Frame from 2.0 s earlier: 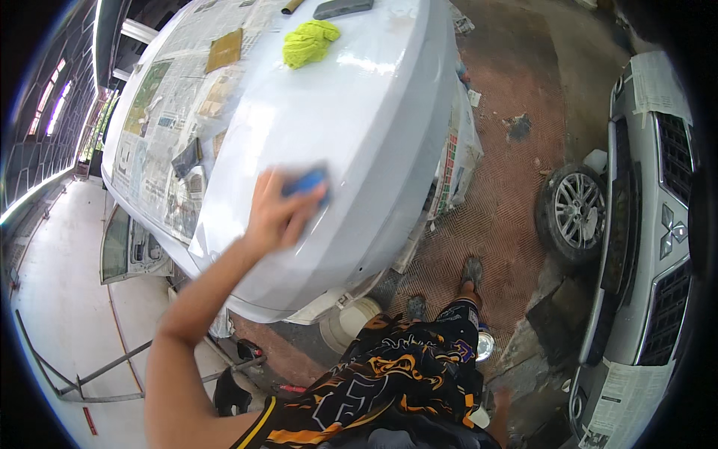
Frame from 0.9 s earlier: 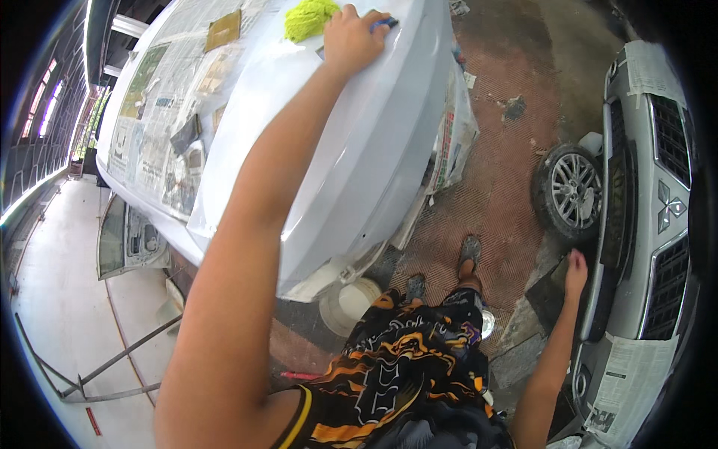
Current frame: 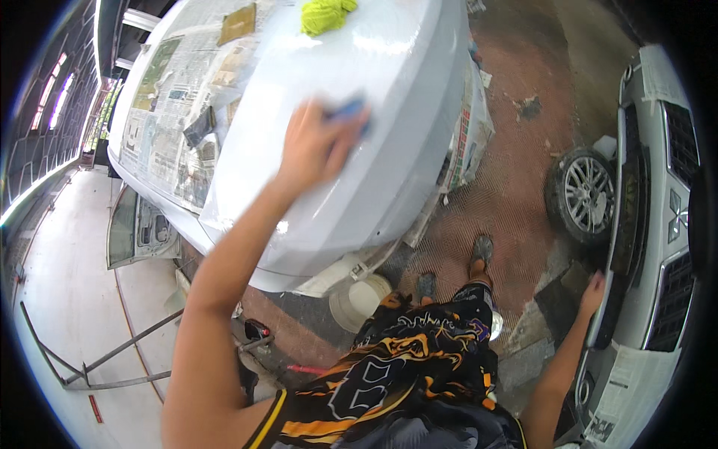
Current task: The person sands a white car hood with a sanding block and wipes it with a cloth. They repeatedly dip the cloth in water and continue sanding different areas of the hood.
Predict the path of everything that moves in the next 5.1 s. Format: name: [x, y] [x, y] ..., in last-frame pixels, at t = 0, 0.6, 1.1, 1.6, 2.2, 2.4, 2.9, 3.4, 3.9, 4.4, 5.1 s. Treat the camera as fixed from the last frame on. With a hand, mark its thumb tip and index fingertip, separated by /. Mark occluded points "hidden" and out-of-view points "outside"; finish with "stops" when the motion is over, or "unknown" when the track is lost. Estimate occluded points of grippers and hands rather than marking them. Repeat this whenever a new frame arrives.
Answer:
blue sanding block: [347, 113] [378, 15] [316, 87] [302, 133] [231, 235] [253, 206] [395, 1] [242, 222] [394, 11] [333, 182] [439, 192]
yellow-brown sandpaper sheet: hidden hidden [320, 88] [303, 115] [356, 36] [508, 5] outside [572, 122] [578, 122] [543, 110] [437, 138]
left hand: [349, 136]/[364, 118] [387, 16]/[386, 7] [300, 60]/[289, 60] [278, 130]/[280, 122] [240, 243]/[227, 244] [269, 218]/[254, 216] [410, 24]/[399, 17] [253, 233]/[238, 231] [406, 34]/[399, 29] [342, 173]/[325, 188] [451, 161]/[414, 174]
right hand: [594, 276]/[594, 275] [577, 220]/[579, 212] [477, 140]/[469, 126] [310, 151]/[308, 143] [373, 26]/[368, 36] [523, 3]/[515, 6] outside [574, 117]/[572, 122] [579, 117]/[578, 124] [545, 107]/[542, 106] [444, 124]/[431, 132]

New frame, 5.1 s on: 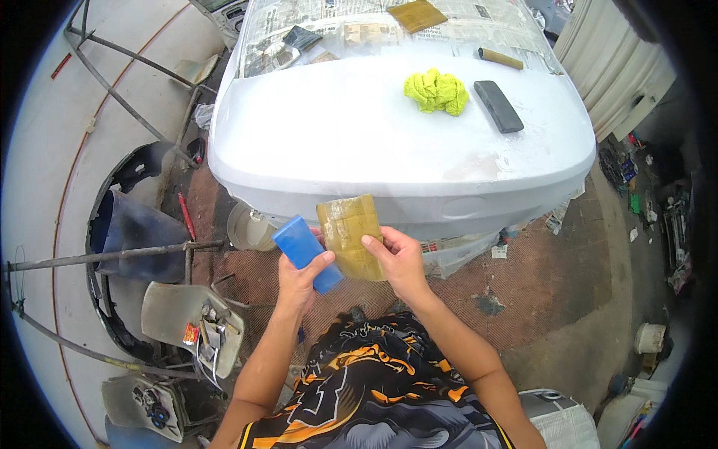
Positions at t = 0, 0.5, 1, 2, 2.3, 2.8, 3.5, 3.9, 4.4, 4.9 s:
blue sanding block: [307, 254] [233, 304] [260, 400] [333, 440] [280, 384] [278, 294] [243, 325] [225, 313] [175, 245] [210, 201]
yellow-brown sandpaper sheet: [352, 237] [252, 281] [276, 387] [345, 423] [275, 358] [306, 265] [239, 307] [226, 299] [182, 232] [215, 190]
dark grey sanding block: [498, 106] [498, 106] [489, 88] [486, 24] stops
left hand: [332, 255]/[318, 230] [243, 295]/[231, 290] [259, 375]/[248, 377] [330, 431]/[320, 439] [279, 374]/[269, 379] [294, 281]/[274, 271] [260, 329]/[220, 327] [240, 318]/[206, 317] [177, 253]/[169, 246] [203, 211]/[191, 197]
right hand: [365, 239]/[360, 230] [428, 171]/[433, 155] [481, 93]/[493, 75] [470, 34]/[480, 20] [450, 204]/[430, 178] [309, 257]/[301, 244] [254, 320]/[249, 322] [236, 311]/[235, 314] [177, 242]/[176, 232] [211, 206]/[222, 209]

